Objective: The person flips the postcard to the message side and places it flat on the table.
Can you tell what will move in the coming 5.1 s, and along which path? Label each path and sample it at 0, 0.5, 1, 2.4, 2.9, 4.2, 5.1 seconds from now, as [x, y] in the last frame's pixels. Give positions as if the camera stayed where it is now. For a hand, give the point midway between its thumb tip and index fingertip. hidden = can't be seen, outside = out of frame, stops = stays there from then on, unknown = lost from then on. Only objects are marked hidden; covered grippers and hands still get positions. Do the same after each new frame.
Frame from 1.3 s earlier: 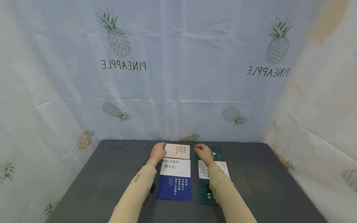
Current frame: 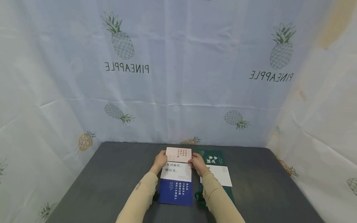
pink postcard with red text: [178, 155] [179, 154] [181, 148] [179, 154] stops
left hand: [165, 154] [165, 153] [165, 147] [167, 157] [168, 160] [190, 152] [199, 160]
right hand: [193, 158] [193, 158] [196, 151] [189, 160] [191, 161] [214, 153] [227, 161]

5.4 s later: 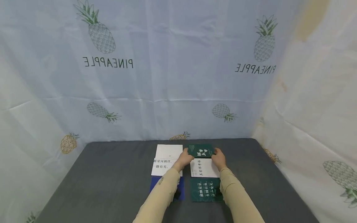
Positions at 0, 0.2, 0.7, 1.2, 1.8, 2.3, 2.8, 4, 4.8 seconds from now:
dark green postcard with large white characters: [201, 151] [201, 146] [202, 142] [201, 146] [201, 146] [201, 149] [200, 151] stops
left hand: [190, 154] [190, 150] [190, 143] [192, 144] [190, 150] [189, 153] [190, 155] [194, 154] [180, 154]
right hand: [217, 154] [217, 151] [217, 144] [216, 146] [215, 151] [214, 154] [213, 156] [213, 152] [195, 148]

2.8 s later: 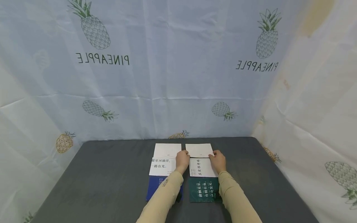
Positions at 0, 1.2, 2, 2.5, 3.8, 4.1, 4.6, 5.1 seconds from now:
left hand: [189, 155] [193, 154] [179, 154] [165, 164] [155, 169] [151, 168] [151, 166] [151, 162]
right hand: [213, 155] [212, 151] [194, 148] [181, 158] [181, 167] [182, 168] [184, 164] [183, 161]

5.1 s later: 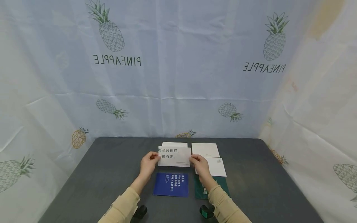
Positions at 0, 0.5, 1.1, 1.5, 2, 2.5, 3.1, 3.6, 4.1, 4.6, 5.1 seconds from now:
white postcard with two horizontal lines of black text: [175, 157] [174, 156] [173, 164] [172, 165] stops
left hand: [159, 158] [157, 157] [160, 165] [159, 165] [160, 165] [161, 166] [160, 165] [166, 161] [184, 156] [195, 160] [198, 167]
right hand: [190, 159] [190, 160] [186, 165] [184, 167] [184, 167] [185, 167] [184, 167] [185, 158] [199, 151] [215, 156] [223, 165]

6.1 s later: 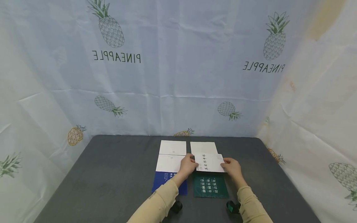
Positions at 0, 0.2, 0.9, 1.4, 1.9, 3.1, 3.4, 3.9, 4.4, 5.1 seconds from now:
white postcard with a column of black text: [209, 163] [210, 159] [211, 152] [212, 156] [209, 163] stops
left hand: [195, 162] [197, 159] [196, 154] [195, 156] [196, 164] [196, 167] [196, 168] [194, 163] [186, 157] [160, 172]
right hand: [225, 164] [226, 161] [227, 153] [229, 156] [223, 164] [221, 167] [222, 167] [223, 166] [215, 159] [186, 178]

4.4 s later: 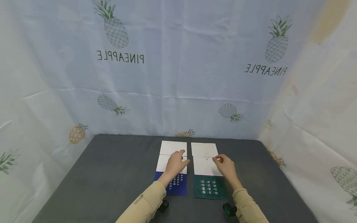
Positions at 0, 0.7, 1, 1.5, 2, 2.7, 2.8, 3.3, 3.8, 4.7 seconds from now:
blue postcard with white text: [172, 184] [172, 184] [170, 184] [171, 184] [172, 178] [173, 171] [173, 174] [169, 185] stops
left hand: [187, 157] [161, 172] [157, 177] [155, 181] [156, 177] [156, 167] [156, 169] [156, 184] stops
right hand: [216, 160] [187, 178] [186, 181] [188, 185] [188, 181] [191, 174] [189, 175] [183, 189] stops

